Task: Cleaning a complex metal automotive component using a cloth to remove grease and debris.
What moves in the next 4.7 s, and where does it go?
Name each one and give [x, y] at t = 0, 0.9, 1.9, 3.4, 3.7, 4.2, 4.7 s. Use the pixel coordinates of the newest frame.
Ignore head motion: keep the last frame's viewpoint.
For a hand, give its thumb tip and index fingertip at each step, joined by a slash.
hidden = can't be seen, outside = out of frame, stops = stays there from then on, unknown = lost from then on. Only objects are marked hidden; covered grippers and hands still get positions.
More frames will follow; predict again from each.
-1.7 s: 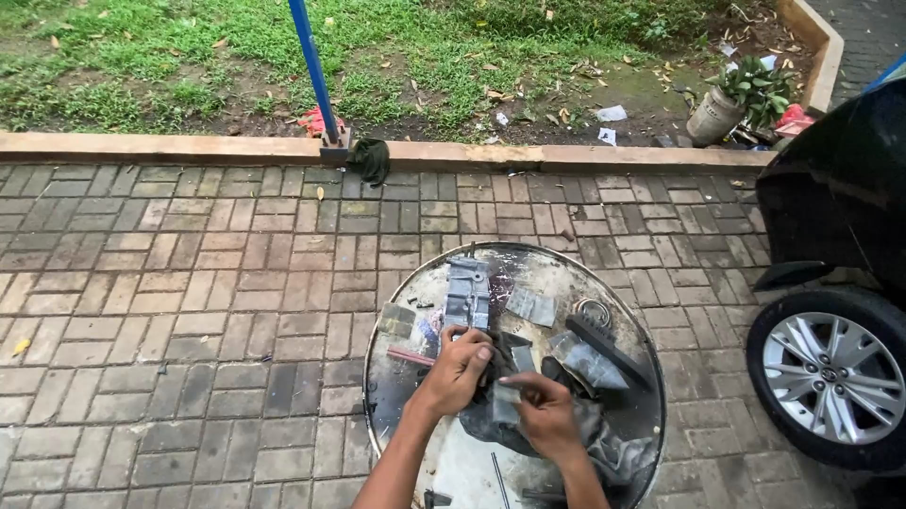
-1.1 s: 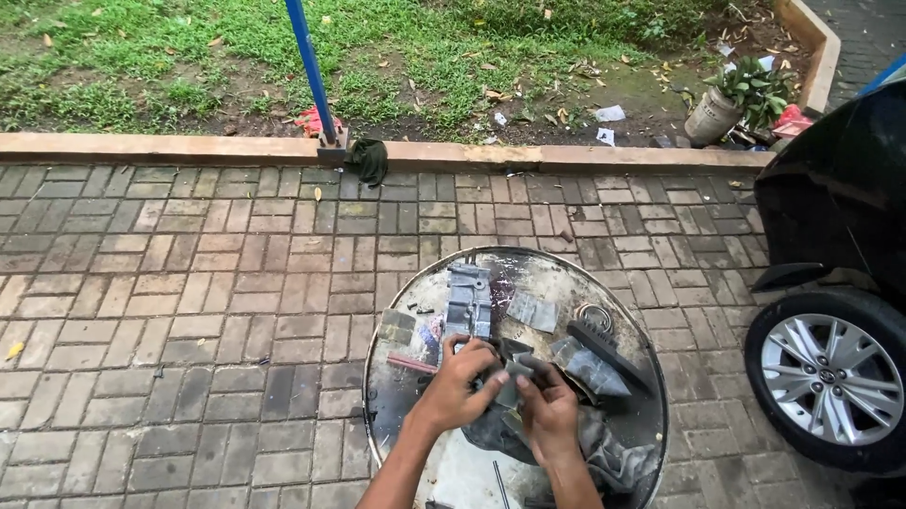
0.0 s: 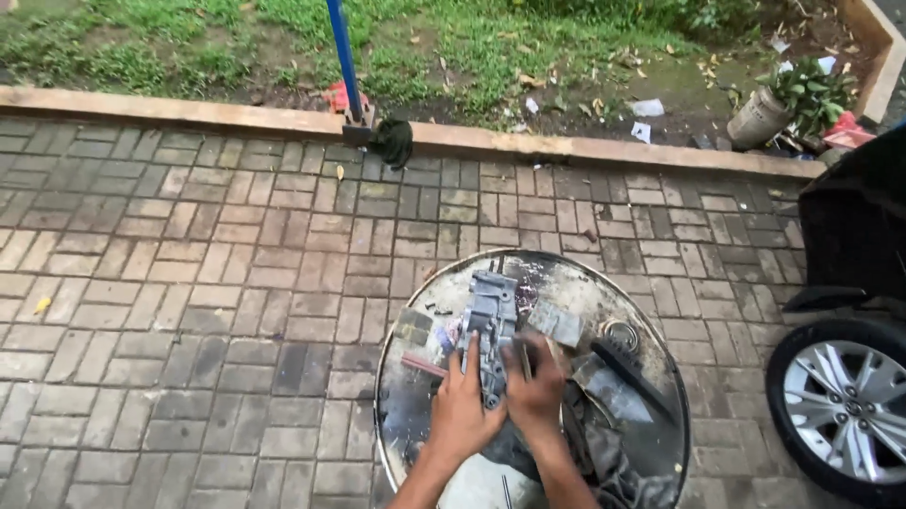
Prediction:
folded sandpaper piece: [522, 356] [521, 341] [511, 348] [524, 329] stops
right hand: [508, 347]/[514, 339] [507, 332]/[512, 322] [490, 354]/[506, 333] [523, 329]/[515, 317] [534, 331]/[516, 316] [532, 326]/[519, 314] [535, 337]/[515, 320]

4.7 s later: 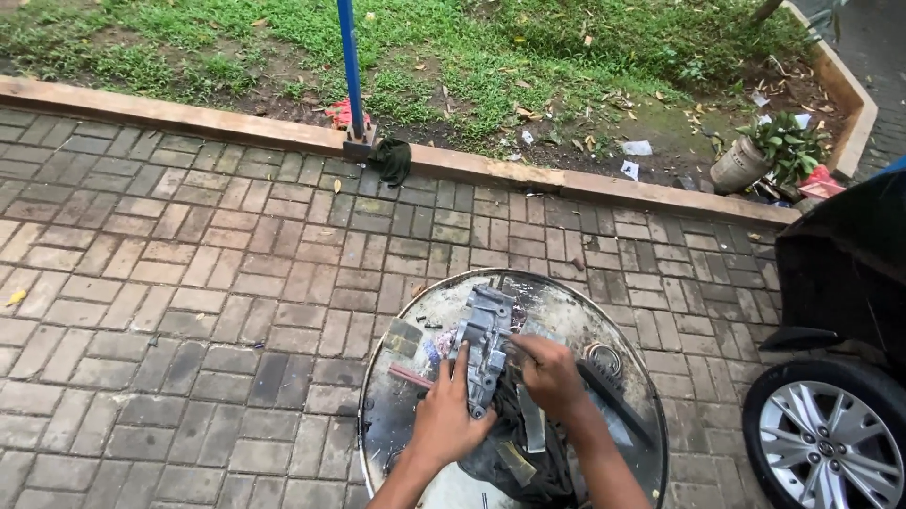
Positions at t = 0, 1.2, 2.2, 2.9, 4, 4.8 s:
dark green-black cloth: [510, 441] [510, 441] [510, 441] [510, 441] [520, 445] [556, 414]
right hand: [526, 355]/[507, 338] [516, 350]/[506, 335] [518, 351]/[508, 336] [508, 343]/[504, 326] [555, 458]/[553, 451] [600, 405]/[599, 398]

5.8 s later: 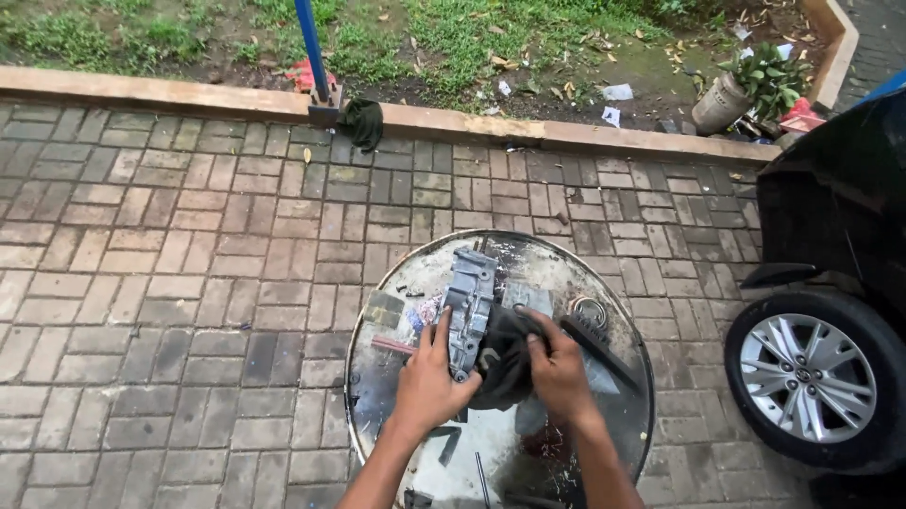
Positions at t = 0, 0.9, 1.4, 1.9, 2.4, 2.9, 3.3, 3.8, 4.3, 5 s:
dark green-black cloth: [507, 356] [493, 351] [528, 398] stops
light grey rag: hidden hidden [559, 358] [614, 406] [564, 401] [489, 307] [490, 316] [518, 312] [511, 324] [496, 326]
right hand: [529, 334]/[517, 309] [504, 340]/[486, 303] [545, 371]/[546, 354] [633, 401]/[651, 367] [591, 366]/[597, 361] [481, 350]/[479, 329] [482, 353]/[476, 343] [492, 319]/[490, 301] [513, 341]/[502, 321] [498, 356]/[479, 324]

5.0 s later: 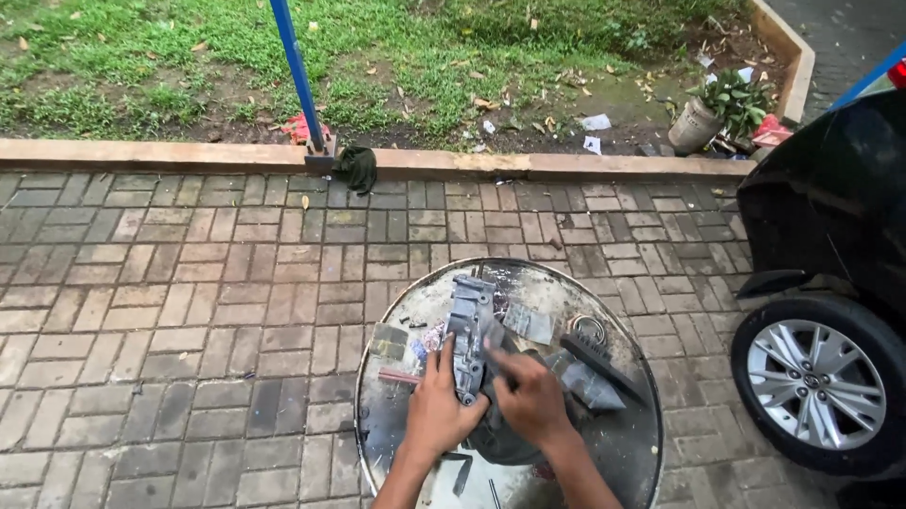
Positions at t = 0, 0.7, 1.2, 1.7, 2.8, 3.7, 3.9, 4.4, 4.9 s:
grey cast metal engine part: [469, 336] [464, 347] [461, 342] [465, 346] [454, 365] [450, 397] stops
light grey rag: [498, 346] [497, 364] [492, 365] [501, 366] [493, 335] [559, 347] stops
folded sandpaper piece: hidden hidden hidden hidden [469, 429] [492, 433] [516, 437] [501, 432] [464, 414]
left hand: [486, 394]/[449, 332] [409, 403]/[420, 387] unknown
right hand: [503, 377]/[482, 347] [466, 385]/[498, 343] [452, 391]/[496, 349] [453, 395]/[498, 352] [499, 384]/[478, 339] [482, 441]/[483, 441] [509, 438]/[510, 432] [485, 446]/[494, 422] [465, 447]/[463, 414]

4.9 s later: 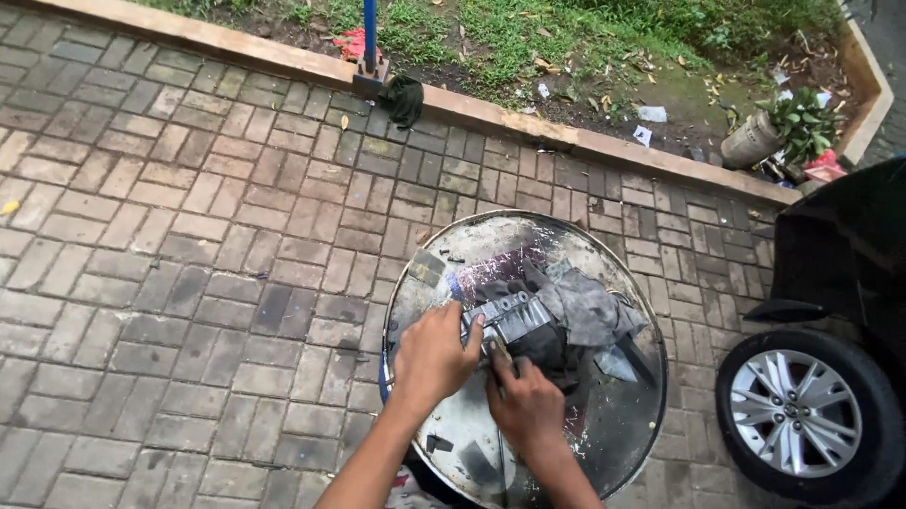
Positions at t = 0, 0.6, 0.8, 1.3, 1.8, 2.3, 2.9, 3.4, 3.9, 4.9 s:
right hand: [490, 376]/[494, 346] [507, 368]/[490, 332] [514, 377]/[493, 341] [521, 383]/[495, 344] [510, 383]/[492, 345] [509, 381]/[491, 345] [518, 375]/[489, 339] stops

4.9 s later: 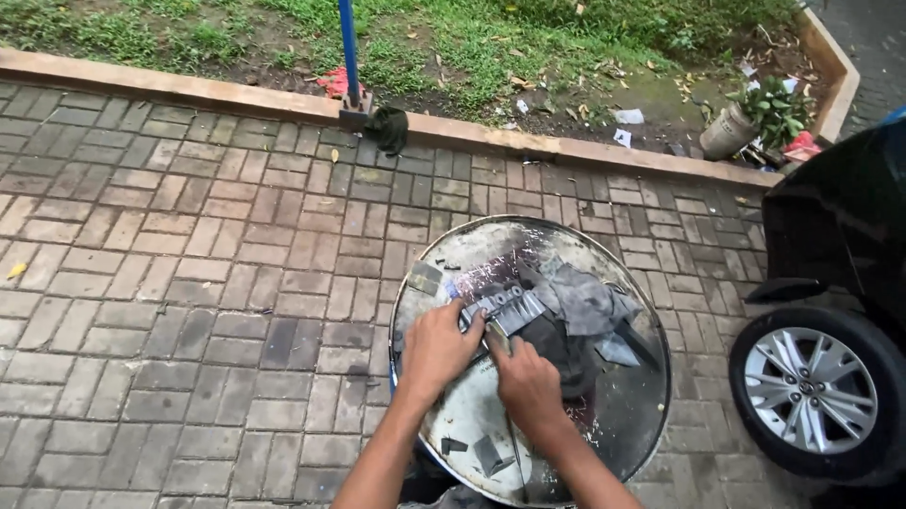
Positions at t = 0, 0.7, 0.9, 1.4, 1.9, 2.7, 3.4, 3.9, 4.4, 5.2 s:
folded sandpaper piece: [497, 338] [521, 344] [503, 332] [502, 326] [509, 332] [503, 326] [504, 329] [500, 326] [508, 340] [501, 327]
left hand: [484, 310]/[466, 302] [479, 306]/[462, 301] [482, 318]/[467, 319] [480, 314]/[465, 315] [485, 316]/[466, 315] [483, 318]/[467, 321] [482, 316]/[467, 316] [481, 310]/[465, 303] stops
right hand: [515, 365]/[490, 335] [507, 347]/[511, 332] [498, 338]/[501, 321] [492, 333]/[496, 327] [492, 334]/[499, 333] [486, 334]/[493, 334] [494, 338]/[502, 338] [493, 332]/[496, 336] [497, 340]/[500, 345] [495, 334]/[500, 338]

